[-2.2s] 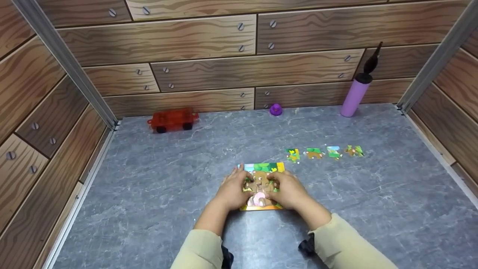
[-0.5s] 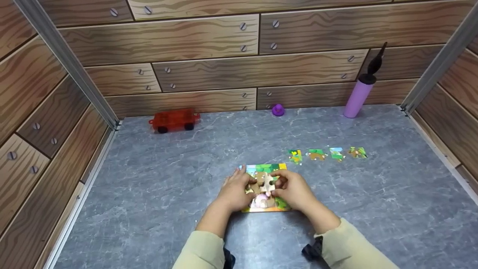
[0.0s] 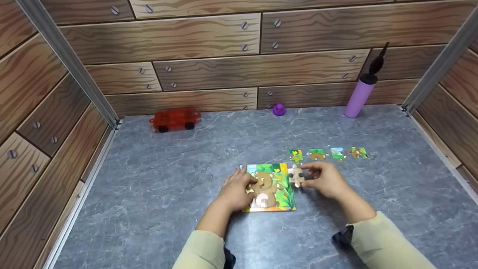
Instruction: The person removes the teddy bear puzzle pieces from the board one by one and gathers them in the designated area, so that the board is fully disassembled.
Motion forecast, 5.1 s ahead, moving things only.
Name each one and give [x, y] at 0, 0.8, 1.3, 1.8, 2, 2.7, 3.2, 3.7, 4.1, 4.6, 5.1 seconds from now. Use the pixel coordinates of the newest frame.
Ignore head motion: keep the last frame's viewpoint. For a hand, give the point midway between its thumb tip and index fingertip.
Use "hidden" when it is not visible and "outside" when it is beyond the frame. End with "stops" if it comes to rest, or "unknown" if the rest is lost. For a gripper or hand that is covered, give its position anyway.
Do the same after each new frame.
right hand: [305, 178] [310, 180] [309, 180] [306, 179] [298, 181] [267, 194] [267, 196] [267, 196] [268, 190] [266, 189] [271, 184]

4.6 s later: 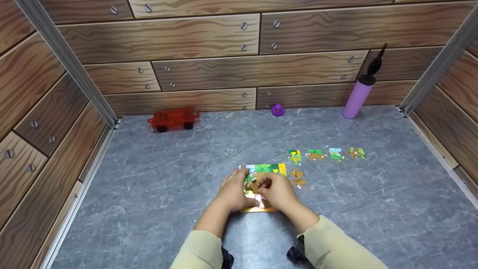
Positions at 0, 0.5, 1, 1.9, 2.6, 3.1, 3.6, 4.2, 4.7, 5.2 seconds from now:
brown and green bear arm puzzle piece: [252, 186] [256, 182] [275, 173] [320, 173] [322, 176] stops
right hand: [265, 189] [270, 184] [288, 175] [334, 174] [335, 177] [335, 176] [325, 175] [302, 182] [290, 192] [289, 202]

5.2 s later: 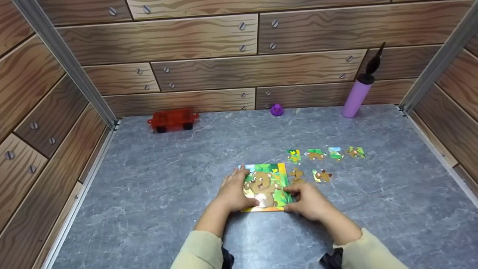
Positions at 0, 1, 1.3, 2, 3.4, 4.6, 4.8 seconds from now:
green leafy corner puzzle piece: [281, 199] [281, 199] [281, 198] [281, 197] [309, 180] [343, 170] [345, 171]
right hand: [289, 201] [288, 202] [289, 202] [290, 202] [316, 183] [350, 174] [352, 174]

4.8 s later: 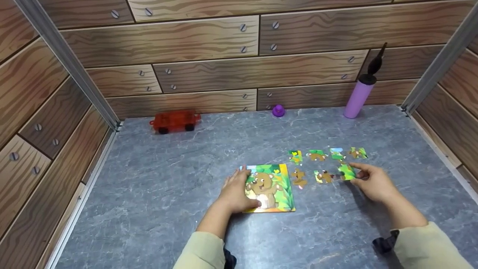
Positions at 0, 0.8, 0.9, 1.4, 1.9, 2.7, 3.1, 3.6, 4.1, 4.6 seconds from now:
right hand: [354, 175] [355, 177] [355, 178] [354, 178] [342, 172] [308, 182] [288, 190] [277, 198] [275, 201] [276, 203]

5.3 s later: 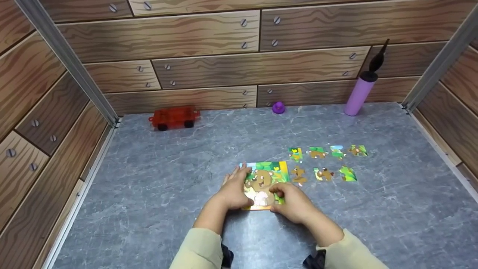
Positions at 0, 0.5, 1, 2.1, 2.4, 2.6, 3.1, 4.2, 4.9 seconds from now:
pink and brown bear belly puzzle piece: [265, 199] [265, 198] [267, 198] [277, 196] [283, 192] [290, 190] [307, 181] [362, 168] [376, 172]
right hand: [275, 201] [275, 200] [275, 201] [285, 197] [291, 194] [297, 190] [314, 184] [367, 170] [382, 173]

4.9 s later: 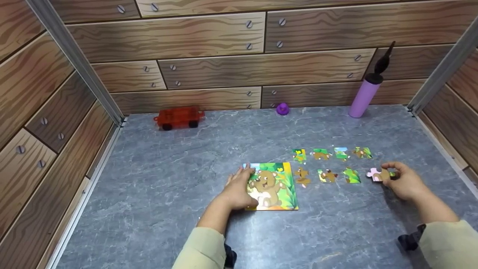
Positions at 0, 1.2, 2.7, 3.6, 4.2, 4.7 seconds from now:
right hand: [387, 176] [384, 176] [292, 189] [268, 201] stops

